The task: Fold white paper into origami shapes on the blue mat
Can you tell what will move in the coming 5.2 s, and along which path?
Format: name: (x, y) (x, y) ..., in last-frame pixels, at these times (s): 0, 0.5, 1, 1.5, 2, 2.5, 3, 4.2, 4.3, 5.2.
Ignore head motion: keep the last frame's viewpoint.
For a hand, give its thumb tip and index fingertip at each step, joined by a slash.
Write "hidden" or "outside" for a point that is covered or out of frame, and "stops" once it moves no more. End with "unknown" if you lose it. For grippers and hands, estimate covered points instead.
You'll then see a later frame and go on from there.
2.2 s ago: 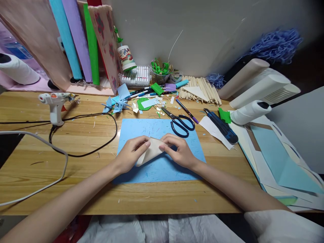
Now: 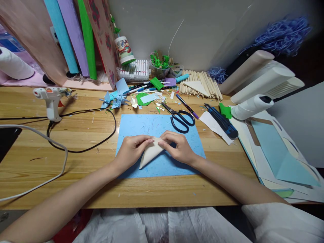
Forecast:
white origami paper: (151, 151) (151, 152) (152, 152) (153, 147) (154, 144) (154, 144) (153, 143) (155, 143) (156, 143) (158, 143)
left hand: (152, 141)/(157, 142) (153, 142)/(156, 143) (153, 142)/(157, 144) (149, 140)/(153, 142) (149, 136)/(150, 142) (149, 137)/(150, 144) (148, 135)/(150, 141) (150, 137)/(150, 145) (150, 138)/(150, 145) (154, 141)/(152, 149)

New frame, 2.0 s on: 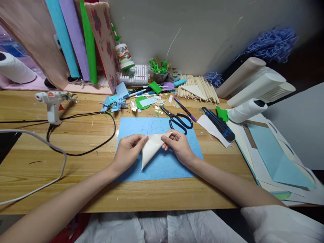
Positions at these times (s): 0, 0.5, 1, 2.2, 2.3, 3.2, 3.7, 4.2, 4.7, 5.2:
white origami paper: (152, 146) (152, 147) (152, 146) (154, 146) (155, 146) (157, 146) (156, 154) (158, 155) (154, 162) (144, 147)
left hand: (148, 139)/(149, 145) (148, 140)/(149, 147) (147, 138)/(149, 144) (149, 140)/(149, 148) (149, 140)/(149, 148) (153, 144)/(151, 152) (153, 146)/(150, 152) (154, 146)/(155, 153) (157, 147)/(153, 150) (144, 132)/(140, 138)
right hand: (161, 137)/(163, 139) (160, 138)/(163, 140) (162, 136)/(161, 138) (160, 141)/(159, 146) (159, 142)/(158, 146) (159, 142)/(158, 148) (158, 144)/(161, 155) (161, 141)/(163, 153) (156, 150)/(164, 159) (155, 148)/(156, 153)

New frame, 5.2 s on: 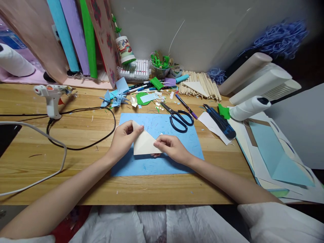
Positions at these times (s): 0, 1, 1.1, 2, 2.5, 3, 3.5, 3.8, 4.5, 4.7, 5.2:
white origami paper: (144, 142) (148, 134) (147, 134) (143, 129) (151, 146) (153, 141) (147, 140) (147, 130) (153, 135) (150, 132) (141, 123)
left hand: (144, 127)/(140, 133) (152, 139)/(153, 145) (153, 140)/(153, 145) (146, 130)/(143, 136) (151, 144)/(148, 151) (157, 141)/(155, 142) (153, 148)/(154, 144) (147, 138)/(146, 137) (157, 144)/(154, 145) (153, 141)/(151, 144) (142, 134)/(140, 136)
right hand: (154, 143)/(156, 149) (159, 137)/(158, 143) (158, 137)/(157, 143) (158, 141)/(158, 142) (155, 148)/(156, 147) (156, 139)/(156, 142) (160, 131)/(163, 138) (162, 129)/(166, 137) (155, 144)/(155, 144) (158, 138)/(161, 139) (172, 122)/(171, 124)

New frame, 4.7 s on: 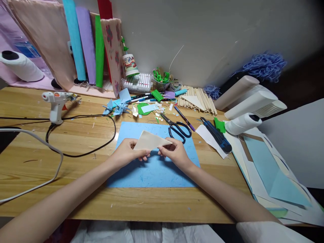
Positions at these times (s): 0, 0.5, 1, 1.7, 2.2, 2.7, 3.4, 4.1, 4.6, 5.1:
white origami paper: (149, 142) (142, 133) (149, 147) (160, 132) (146, 149) (145, 141) (146, 146) (148, 137) (148, 132) (145, 136)
black scissors: (175, 128) (175, 128) (175, 128) (175, 128) (175, 128) (175, 128) (177, 136) (174, 137) (173, 137) (170, 141)
left hand: (152, 151)/(150, 154) (142, 143)/(140, 145) (153, 155)/(151, 158) (141, 137)/(140, 139) (148, 142)/(149, 144) (143, 136)/(138, 143) (146, 145)/(142, 137) (149, 146)/(149, 136) (142, 137)/(141, 138) (145, 139)/(146, 146)
right hand: (157, 148)/(160, 149) (171, 133)/(171, 135) (155, 154)/(158, 156) (165, 140)/(164, 143) (155, 151)/(154, 155) (176, 135)/(173, 135) (167, 144)/(169, 145) (162, 146)/(165, 141) (162, 147)/(165, 140) (157, 151)/(162, 145)

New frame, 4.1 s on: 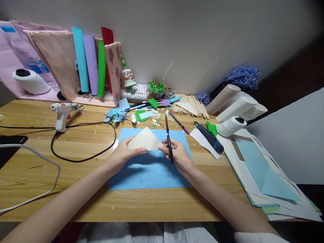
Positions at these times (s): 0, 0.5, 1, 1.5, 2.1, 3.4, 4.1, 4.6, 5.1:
white origami paper: (145, 140) (146, 136) (143, 140) (144, 138) (145, 134) (121, 130) (121, 130) (122, 129) (128, 133)
black scissors: (169, 140) (168, 140) (165, 143) (167, 143) (171, 141) (157, 166) stops
left hand: (146, 148)/(146, 139) (141, 141)/(139, 141) (143, 142)/(144, 149) (133, 132)/(136, 145) (145, 144)/(149, 146) (139, 142)/(139, 147) (139, 140)/(139, 145) (136, 135)/(137, 144) (142, 141)/(140, 153)
right hand: (158, 148)/(161, 143) (158, 148)/(161, 143) (154, 152)/(158, 147) (156, 151)/(160, 146) (158, 147)/(162, 145) (161, 160)/(149, 177) (154, 162)/(152, 176) (153, 161)/(155, 173) (158, 157)/(148, 175)

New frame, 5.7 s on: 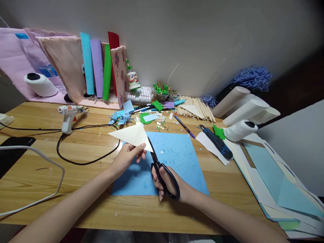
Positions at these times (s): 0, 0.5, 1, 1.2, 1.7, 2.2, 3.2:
white origami paper: (134, 136) (135, 137) (137, 140) (138, 140) (138, 140) (138, 144) (139, 147)
left hand: (147, 144)/(146, 158) (148, 145)/(146, 159) (150, 148)/(149, 162) (151, 149)/(150, 161) (151, 150)/(150, 162) (140, 140)/(133, 153) (143, 143)/(135, 156)
right hand: (160, 166)/(154, 179) (163, 166)/(153, 180) (164, 165)/(153, 180) (164, 166)/(153, 179) (160, 171)/(155, 179) (159, 173)/(153, 182) (164, 173)/(153, 182)

